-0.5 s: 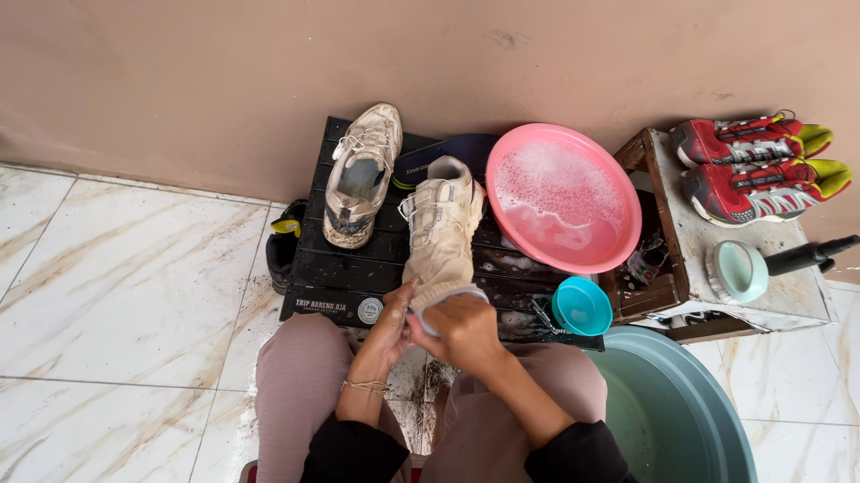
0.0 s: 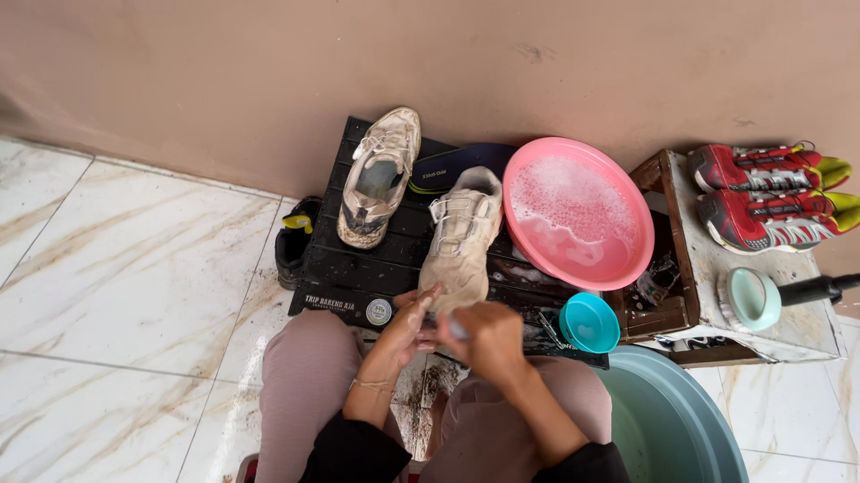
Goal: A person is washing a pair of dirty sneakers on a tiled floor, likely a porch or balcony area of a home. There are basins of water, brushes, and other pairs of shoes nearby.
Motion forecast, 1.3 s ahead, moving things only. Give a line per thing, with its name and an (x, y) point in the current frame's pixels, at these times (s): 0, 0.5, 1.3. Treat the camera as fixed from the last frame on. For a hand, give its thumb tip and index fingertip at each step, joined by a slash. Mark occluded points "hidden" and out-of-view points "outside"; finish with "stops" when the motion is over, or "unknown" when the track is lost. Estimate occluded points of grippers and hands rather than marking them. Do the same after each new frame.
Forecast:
small scrub brush: (457, 329) (489, 288) (485, 280)
left hand: (442, 284)/(435, 296) (435, 286)/(431, 296) (416, 295)/(405, 304)
right hand: (439, 317)/(457, 326) (475, 281)/(489, 294) (468, 274)/(488, 285)

